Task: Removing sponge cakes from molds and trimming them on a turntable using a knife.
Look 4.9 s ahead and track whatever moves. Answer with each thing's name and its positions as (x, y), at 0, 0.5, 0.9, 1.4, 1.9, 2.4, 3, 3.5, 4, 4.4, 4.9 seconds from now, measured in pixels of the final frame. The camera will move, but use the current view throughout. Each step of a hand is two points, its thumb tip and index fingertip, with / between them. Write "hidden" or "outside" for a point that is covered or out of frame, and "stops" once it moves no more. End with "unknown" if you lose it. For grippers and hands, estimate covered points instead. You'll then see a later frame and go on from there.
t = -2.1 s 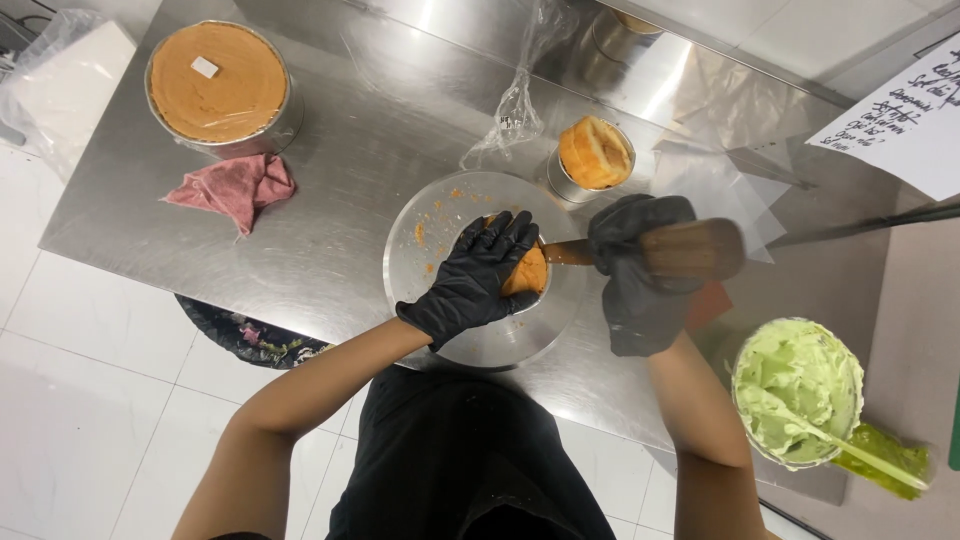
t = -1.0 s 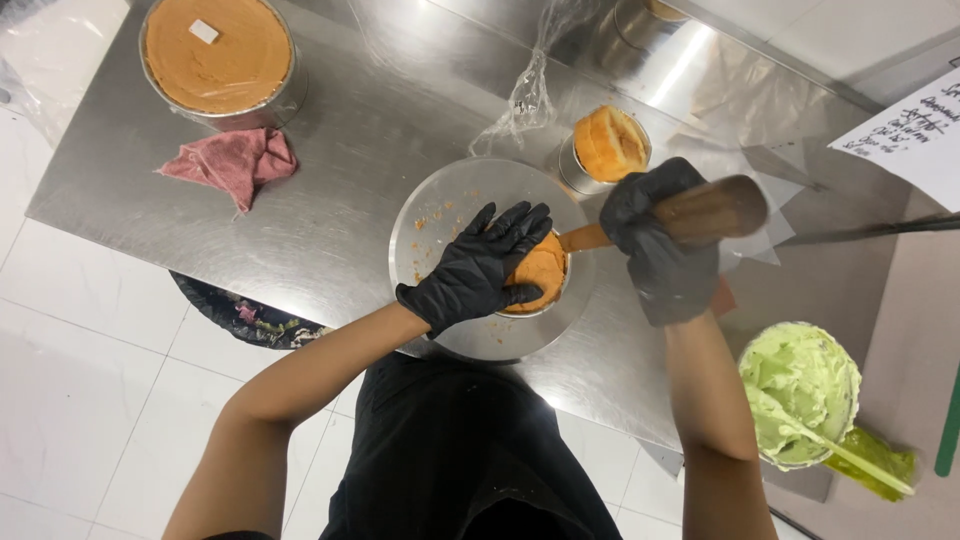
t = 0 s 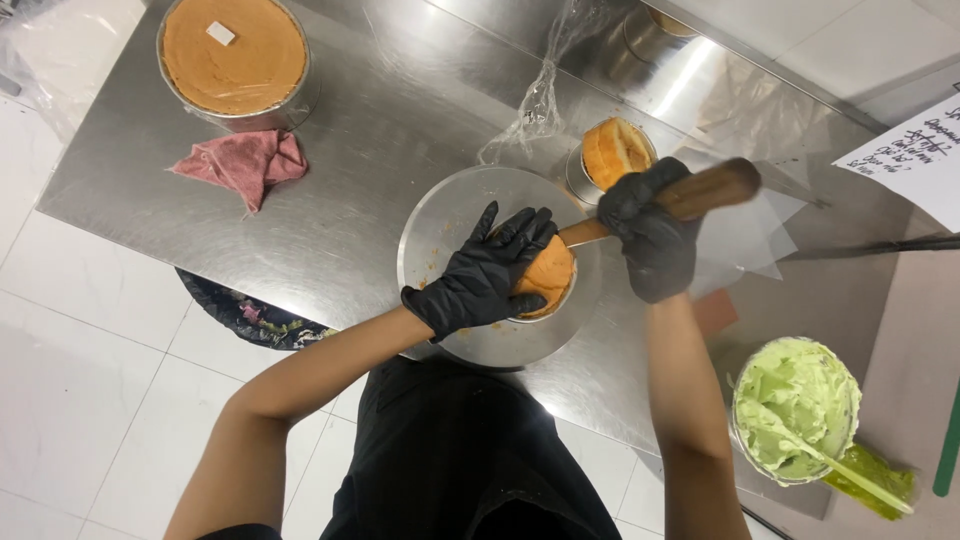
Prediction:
wooden-handled serrated knife: (595, 228) (593, 246) (611, 251) (604, 236) (574, 232) (605, 249) (587, 241) (599, 257) (604, 251) stops
small round sponge cake: (533, 272) (544, 273) (547, 264) (533, 261) (514, 268) (514, 256) (519, 264) (513, 264) (520, 266) (528, 252) (528, 261)
left hand: (545, 303)/(548, 226) (552, 302)/(542, 223) (558, 298)/(536, 222) (548, 290)/(536, 215) (542, 294)/(532, 218) (554, 285)/(519, 215) (550, 295)/(544, 228) (554, 282)/(528, 222) (545, 306)/(551, 235) (564, 291)/(550, 222) (554, 297)/(545, 230)
right hand: (631, 216)/(646, 195) (620, 237)/(629, 215) (631, 246)/(649, 227) (626, 218)/(643, 202) (589, 221)/(610, 206) (632, 229)/(653, 205) (608, 233)/(624, 215) (620, 232)/(631, 223) (631, 232)/(653, 221) (630, 216)/(653, 206) (644, 204)/(660, 193)

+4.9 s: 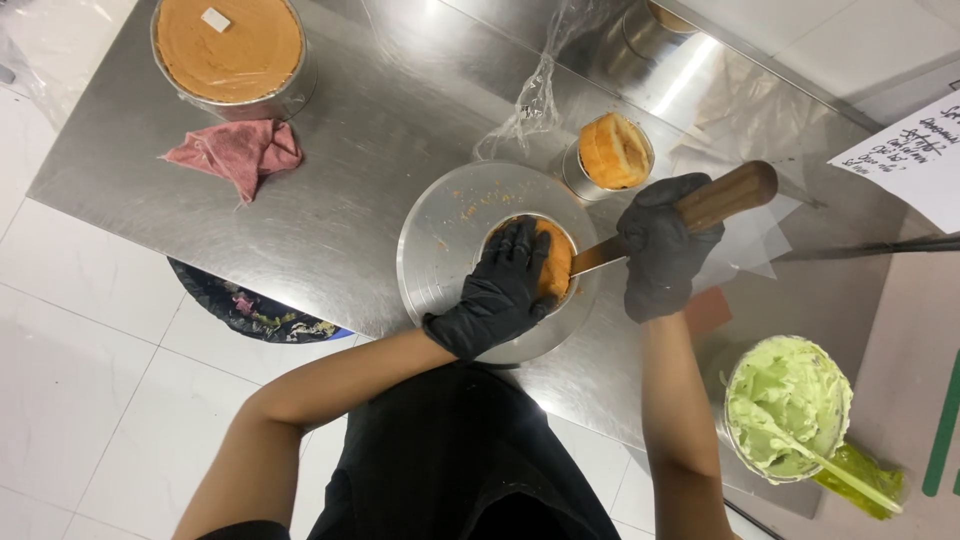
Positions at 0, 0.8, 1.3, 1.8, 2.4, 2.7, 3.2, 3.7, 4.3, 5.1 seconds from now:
wooden-handled serrated knife: (610, 251) (717, 331) (613, 293) (549, 254) (555, 252) (556, 254) (582, 250) (628, 256) (691, 271) (683, 362)
small round sponge cake: (530, 262) (516, 268) (548, 287) (528, 260) (537, 259) (543, 259) (554, 258) (554, 258) (554, 258) (564, 256)
small metal cake mold: (530, 266) (517, 271) (536, 268) (522, 260) (520, 256) (520, 255) (535, 251) (561, 218) (556, 101) (549, 106)
left hand: (553, 297)/(545, 230) (542, 326)/(547, 270) (492, 218)/(502, 218) (514, 261)/(497, 208) (525, 339)/(533, 256) (530, 322)/(530, 272) (538, 317)/(542, 268) (498, 155)/(498, 194) (521, 101)/(526, 103) (551, 252)/(556, 228)
right hand: (644, 206)/(660, 195) (842, 361)/(871, 334) (577, 300)/(596, 261) (520, 271)/(555, 247) (535, 258)/(543, 264) (542, 265)/(561, 240) (558, 260)/(582, 224) (597, 249)/(602, 241) (669, 236)/(669, 223) (683, 329)/(676, 307)

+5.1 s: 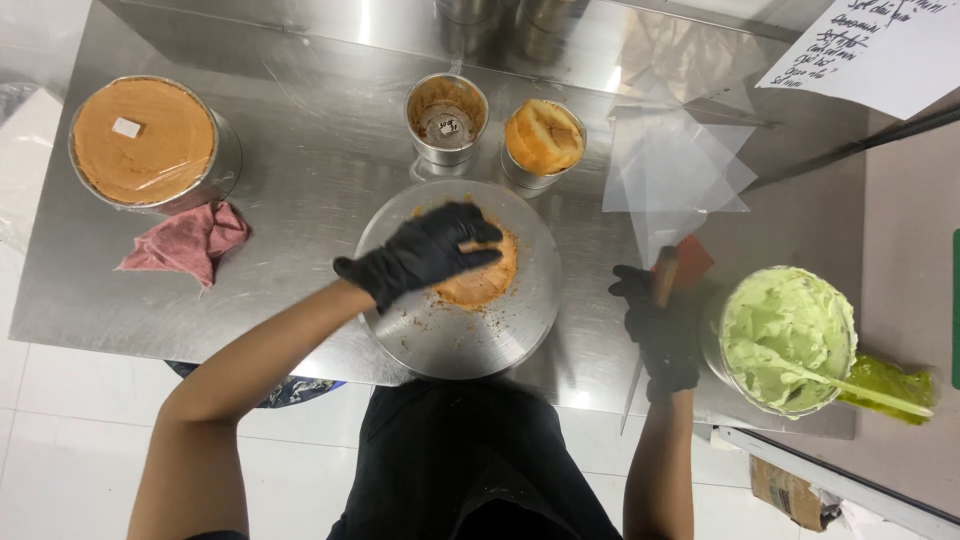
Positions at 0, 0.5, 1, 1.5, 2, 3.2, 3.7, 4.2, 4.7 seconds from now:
wooden-handled serrated knife: (651, 322) (575, 298) (527, 277) (502, 256) (524, 275) (651, 362) (535, 291) (517, 264) (497, 272)
small round sponge cake: (473, 264) (468, 253) (465, 251) (457, 255) (456, 255) (464, 245) (467, 244) (464, 232) (462, 235)
round parchment liner: (474, 264) (467, 248) (465, 244) (418, 214) (438, 96) (436, 111) stops
left hand: (493, 253)/(493, 229) (501, 287)/(492, 279) (493, 277)/(484, 262) (385, 180)/(405, 184) (400, 92)/(410, 95) (490, 301)/(494, 222) (496, 266)/(496, 192) (498, 256)/(488, 185) (502, 249)/(473, 176)
right hand: (642, 291)/(631, 270) (548, 290)/(543, 281) (501, 282)/(517, 261) (473, 263)/(501, 229) (498, 283)/(523, 247) (734, 455)/(694, 410) (538, 351)/(548, 314) (526, 331)/(529, 286) (513, 341)/(517, 295)

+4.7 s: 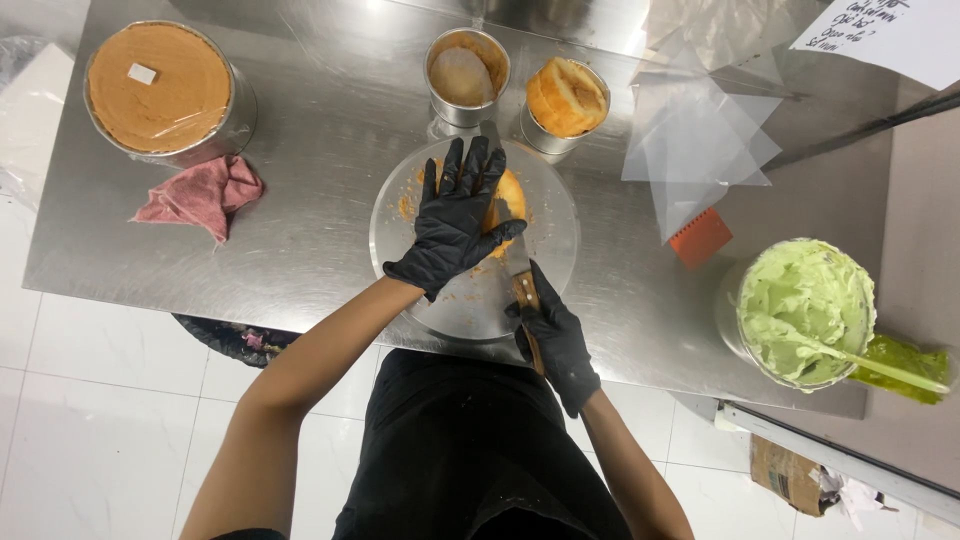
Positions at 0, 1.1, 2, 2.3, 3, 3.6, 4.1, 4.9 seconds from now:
wooden-handled serrated knife: (514, 252) (490, 266) (493, 293) (506, 293) (521, 321) (505, 278) (527, 253) (647, 265)
small round sponge cake: (482, 212) (475, 216) (486, 232) (487, 240) (500, 242) stops
thin round cake slice: hidden (476, 210) (484, 226) (487, 237) (500, 239) (510, 234) (506, 221) (478, 77)
left hand: (522, 228)/(496, 150) (435, 186)/(446, 168) (446, 239)/(434, 209) (458, 248)/(428, 217) (465, 240)/(447, 211) (424, 248)/(424, 218) (492, 227)/(467, 166) (493, 118)/(478, 62)
right hand: (529, 322)/(534, 276) (500, 335)/(508, 286) (510, 360)/(515, 312) (524, 357)/(531, 307) (536, 378)/(540, 331) (543, 339)/(525, 297) (595, 344)/(548, 298) (673, 355)/(647, 304)

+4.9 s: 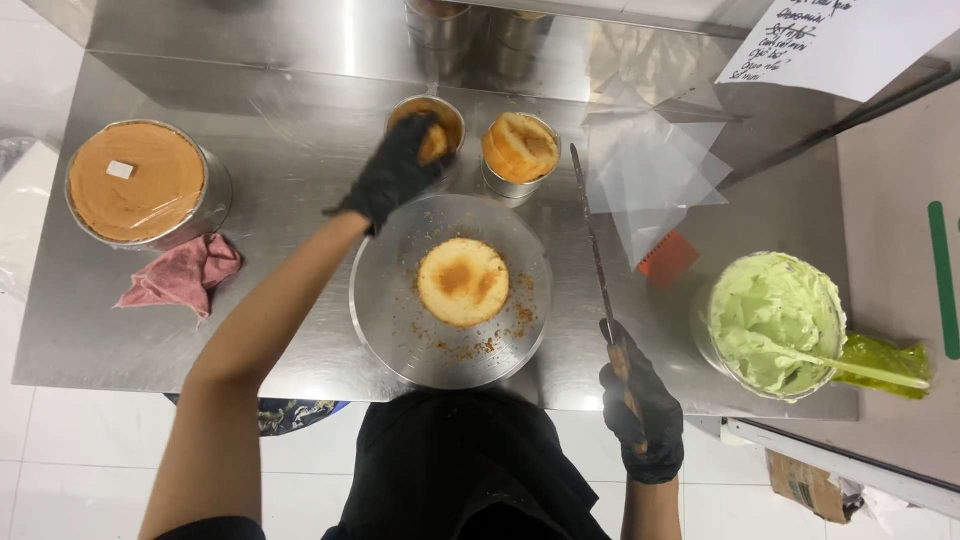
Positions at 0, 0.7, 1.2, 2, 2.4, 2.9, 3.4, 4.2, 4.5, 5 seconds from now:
wooden-handled serrated knife: (603, 293) (571, 300) (532, 311) (523, 327) (511, 310) (506, 328) (518, 354) (494, 326) (508, 346) (491, 331)
small round sponge cake: (462, 280) (453, 209) (463, 286) (460, 283) (459, 281) (457, 274) (459, 277) (467, 276) stops
left hand: (450, 172)/(432, 125) (459, 249)/(440, 157) (455, 276)/(457, 243) (493, 306)/(479, 238) (494, 295)/(476, 237) (499, 286)/(466, 234) (454, 263)/(450, 216) (445, 278)/(413, 240) (449, 290)/(420, 240) (470, 324)/(417, 266)
right hand: (637, 377)/(609, 329) (601, 367)/(576, 324) (544, 372)/(548, 329) (536, 387)/(539, 344) (525, 374)/(529, 332) (518, 390)/(524, 346) (531, 408)/(539, 369) (513, 389)/(519, 347) (523, 402)/(529, 359) (510, 393)/(513, 348)

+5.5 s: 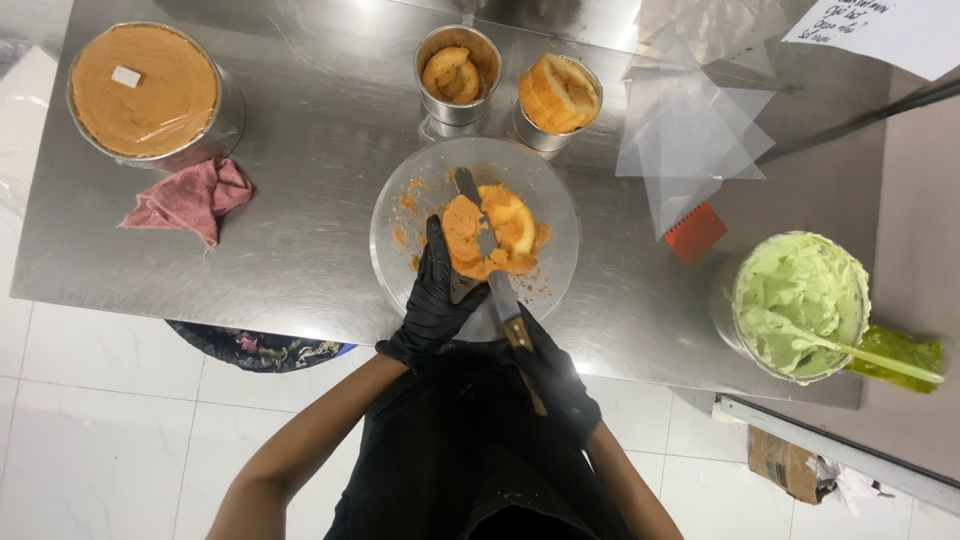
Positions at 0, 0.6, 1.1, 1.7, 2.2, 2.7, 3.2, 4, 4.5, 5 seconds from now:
wooden-handled serrated knife: (502, 291) (483, 273) (466, 269) (550, 283) (611, 284) (612, 281) (624, 281) (568, 288) (537, 282) (524, 271)
brown cake crust trimmings: (468, 237) (470, 242) (472, 244) hidden hidden (538, 282) (564, 270) (449, 76) (458, 71) (458, 71)
left hand: (488, 290)/(435, 224) (476, 298)/(437, 243) (468, 302)/(444, 253) (517, 285)/(477, 188) (525, 287)/(553, 261) (549, 273)/(552, 201) (554, 263)/(572, 255) (489, 113)/(480, 83) (518, 272)/(540, 204) (519, 254)/(537, 194)
right hand: (518, 355)/(523, 314) (505, 344)/(506, 302) (489, 335)/(493, 291) (583, 330)/(547, 295) (634, 342)/(602, 302) (637, 345)/(604, 301) (646, 346)/(617, 303) (575, 348)/(579, 309) (548, 333)/(548, 303) (534, 329)/(537, 296)

